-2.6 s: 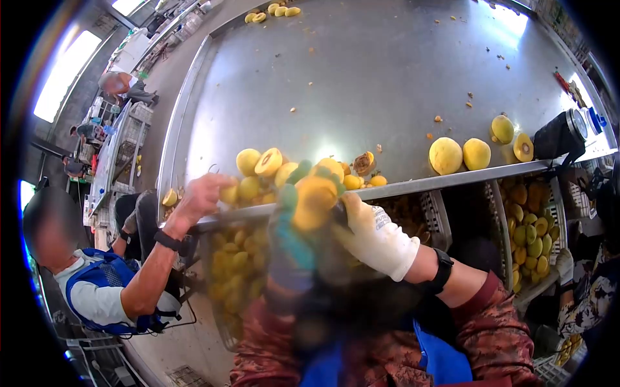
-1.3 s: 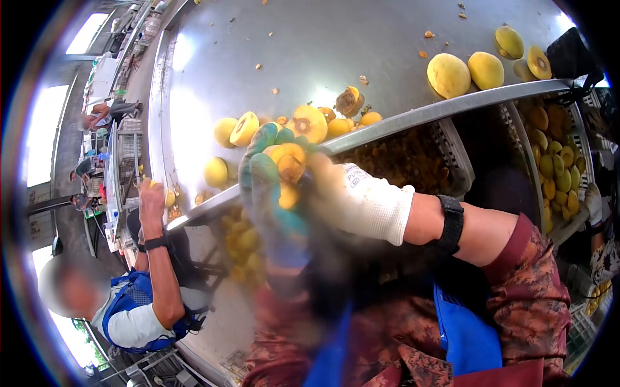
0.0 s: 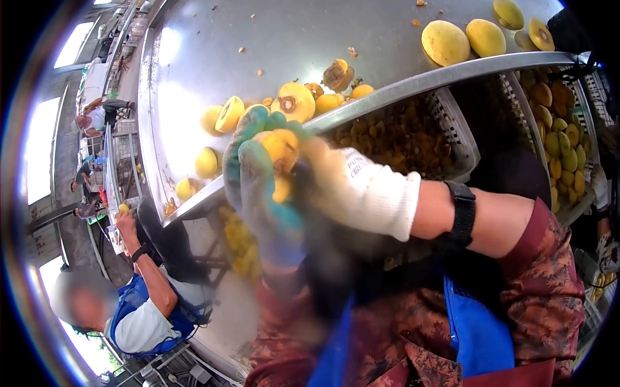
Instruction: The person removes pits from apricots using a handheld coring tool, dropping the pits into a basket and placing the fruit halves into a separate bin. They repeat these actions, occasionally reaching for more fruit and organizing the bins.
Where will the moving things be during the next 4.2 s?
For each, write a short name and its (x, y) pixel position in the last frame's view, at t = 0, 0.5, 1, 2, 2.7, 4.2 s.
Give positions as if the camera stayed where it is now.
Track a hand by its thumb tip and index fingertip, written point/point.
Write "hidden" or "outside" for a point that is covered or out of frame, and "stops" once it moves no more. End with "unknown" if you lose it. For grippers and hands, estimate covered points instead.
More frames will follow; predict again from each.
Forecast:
black-handled coring tool: (301, 172) (302, 163) (310, 135) (320, 145) (314, 179) (307, 193)
yellow apricot half: (278, 158) (287, 152) (266, 140) (280, 138) (292, 157) (293, 165)
left hand: (255, 155)/(251, 117) (259, 146)/(264, 116) (219, 133)/(247, 93) (229, 134)/(267, 93) (255, 164)/(264, 127) (254, 162)/(271, 123)
right hand: (304, 189)/(302, 166) (310, 189)/(305, 163) (285, 160)/(294, 139) (325, 164)/(332, 147) (322, 198)/(315, 179) (321, 226)/(310, 196)

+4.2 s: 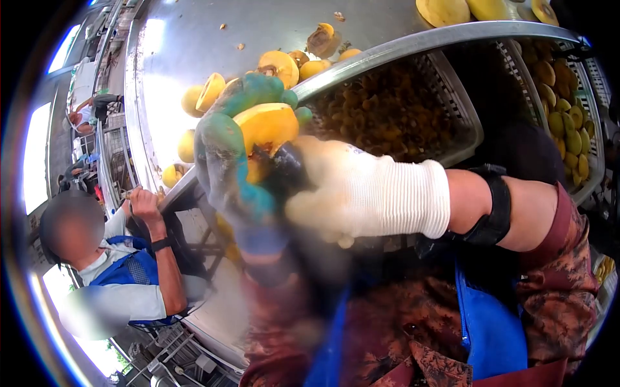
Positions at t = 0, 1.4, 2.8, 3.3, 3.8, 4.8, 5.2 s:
black-handled coring tool: (286, 166) (317, 229) hidden (341, 22) (315, 21) (295, 120) (292, 135)
yellow apricot half: (264, 134) (280, 147) hidden hidden hidden hidden hidden
yellow apricot half with reddish center: (277, 70) (277, 70) (277, 70) (287, 71) (267, 67) (244, 119) (247, 126)
left hand: (216, 131)/(240, 89) (321, 159)/(295, 113) (214, 114)/(177, 85) (278, 71)/(264, 49) (255, 92)/(203, 49) (170, 120)/(209, 71) (171, 131)/(212, 70)
right hand: (300, 205)/(291, 171) (311, 257)/(318, 244) (385, 154)/(375, 146) (317, 52)/(324, 26) (269, 66)/(273, 46) (287, 155)/(302, 112) (290, 156)/(290, 127)

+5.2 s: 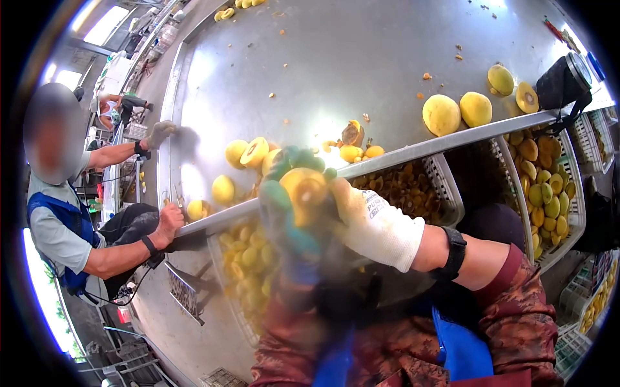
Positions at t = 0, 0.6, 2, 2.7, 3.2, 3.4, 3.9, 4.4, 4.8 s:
black-handled coring tool: (329, 206) (326, 223) (332, 228) (341, 223) (347, 219) (349, 218) (340, 197) (338, 205) (333, 213)
yellow apricot half with reddish center: (304, 194) (313, 200) (316, 197) hidden hidden hidden hidden hidden hidden
large yellow apricot half: (272, 161) (272, 161) (272, 161) (272, 161) (273, 154) (262, 162) (312, 188) (318, 196) (318, 193)
left hand: (264, 185)/(293, 153) (272, 189)/(303, 162) (280, 174)/(311, 157) (246, 220)/(224, 203) (291, 159)/(268, 144) (233, 151)/(253, 136) (307, 170)/(308, 149) (297, 182)/(309, 162) (286, 175)/(309, 155)
right hand: (326, 220)/(328, 200) (330, 245)/(330, 217) (331, 247)/(333, 215) (382, 234)/(376, 228) (365, 235)/(362, 227) (345, 237)/(344, 213) (342, 211)/(348, 191) (343, 200)/(343, 207) (332, 226)/(327, 195)

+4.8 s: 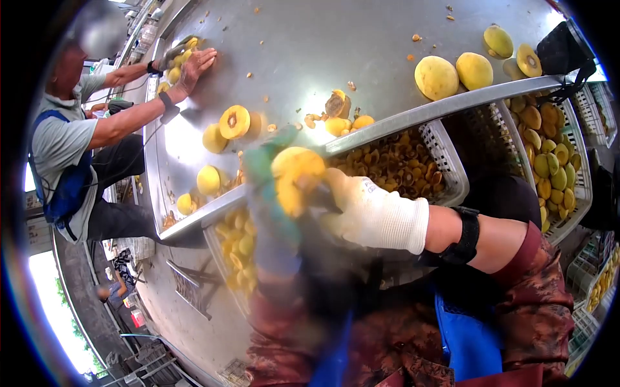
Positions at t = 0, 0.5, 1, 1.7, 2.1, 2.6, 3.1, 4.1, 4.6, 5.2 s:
black-handled coring tool: (321, 196) (318, 216) (327, 218) (337, 244) (340, 250) (331, 258) (344, 232) (356, 209) (352, 217) (346, 217)
large yellow apricot half: (297, 176) (308, 187) (306, 185) (299, 194) (297, 199) (275, 212) (303, 190) hidden hidden hidden
left hand: (256, 161)/(285, 134) (273, 174)/(299, 146) (307, 179)/(312, 150) (330, 192)/(326, 161) (330, 202)/(330, 171) (260, 210)/(300, 154) (281, 174)/(296, 151) (311, 314)/(296, 302) (295, 288)/(291, 285) (282, 322)/(269, 321)
right hand: (321, 211)/(313, 176) (321, 245)/(326, 230) (319, 252)/(332, 245) (322, 272)/(342, 259) (315, 275)/(339, 270) (307, 289)/(323, 283) (337, 216)/(340, 200) (365, 213)/(343, 197) (360, 222)/(345, 206) (352, 220)/(335, 205)

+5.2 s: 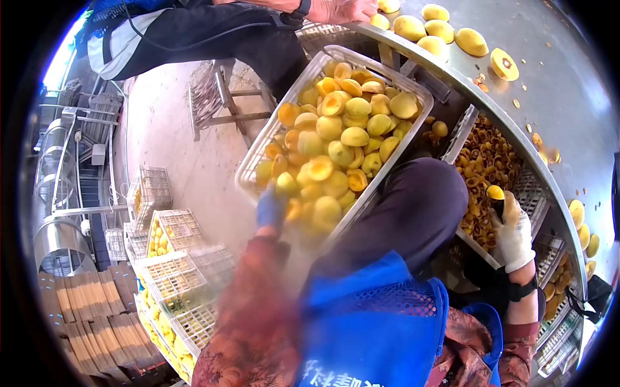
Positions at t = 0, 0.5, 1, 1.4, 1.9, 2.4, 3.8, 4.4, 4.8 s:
black-handled coring tool: (497, 205) (490, 200) (493, 197) (482, 195) (491, 202) (492, 203) (501, 196) (493, 195) (491, 195)
left hand: (287, 194)/(274, 180) (292, 178)/(287, 171) (355, 130)/(349, 111) (339, 170)/(339, 158) (338, 208)/(334, 184) (341, 198)/(342, 180) (416, 118)/(423, 93) (341, 69)/(329, 58) (340, 66)/(329, 54)
right hand: (496, 211)/(504, 192) (488, 209)/(497, 186) (491, 207)/(500, 184) (479, 202)/(486, 181) (487, 209)/(495, 186) (487, 211)/(495, 187) (496, 204)/(506, 181) (492, 204)/(497, 182) (488, 202)/(493, 179)

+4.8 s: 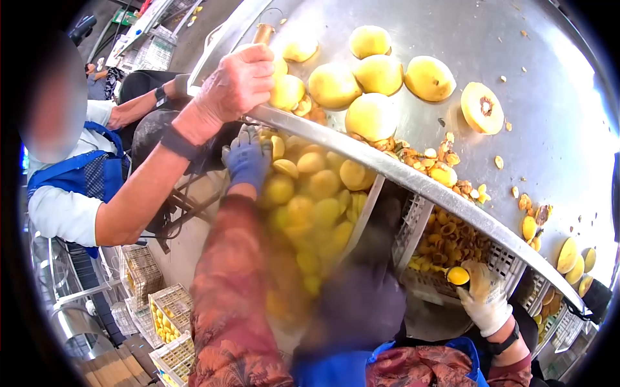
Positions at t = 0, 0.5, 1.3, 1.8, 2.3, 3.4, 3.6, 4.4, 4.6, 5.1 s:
black-handled coring tool: (463, 283) (465, 287) (495, 291) (547, 286) (523, 281) (498, 304) (518, 319) (545, 302) (542, 299) hidden
yellow apricot half with pit: (481, 107) (481, 107) (481, 109) (516, 171) hidden (319, 252) (431, 284) (533, 264) (532, 269) (529, 260)
left hand: (266, 144)/(252, 129) (275, 153)/(265, 142) (513, 111)/(501, 62) (538, 191)/(548, 143) (291, 172)/(270, 147) (323, 271)/(323, 241) (457, 335)/(475, 290) (585, 272)/(584, 251) (581, 293)/(581, 255) (558, 301)/(571, 267)
right hand: (460, 288)/(465, 267) (461, 296)/(470, 269) (485, 304)/(496, 287) (530, 290)/(542, 276) (505, 288)/(513, 273) (477, 311)/(488, 295) (499, 330)/(501, 309) (537, 313)/(548, 293) (533, 310)/(540, 299) (509, 296)/(509, 285)

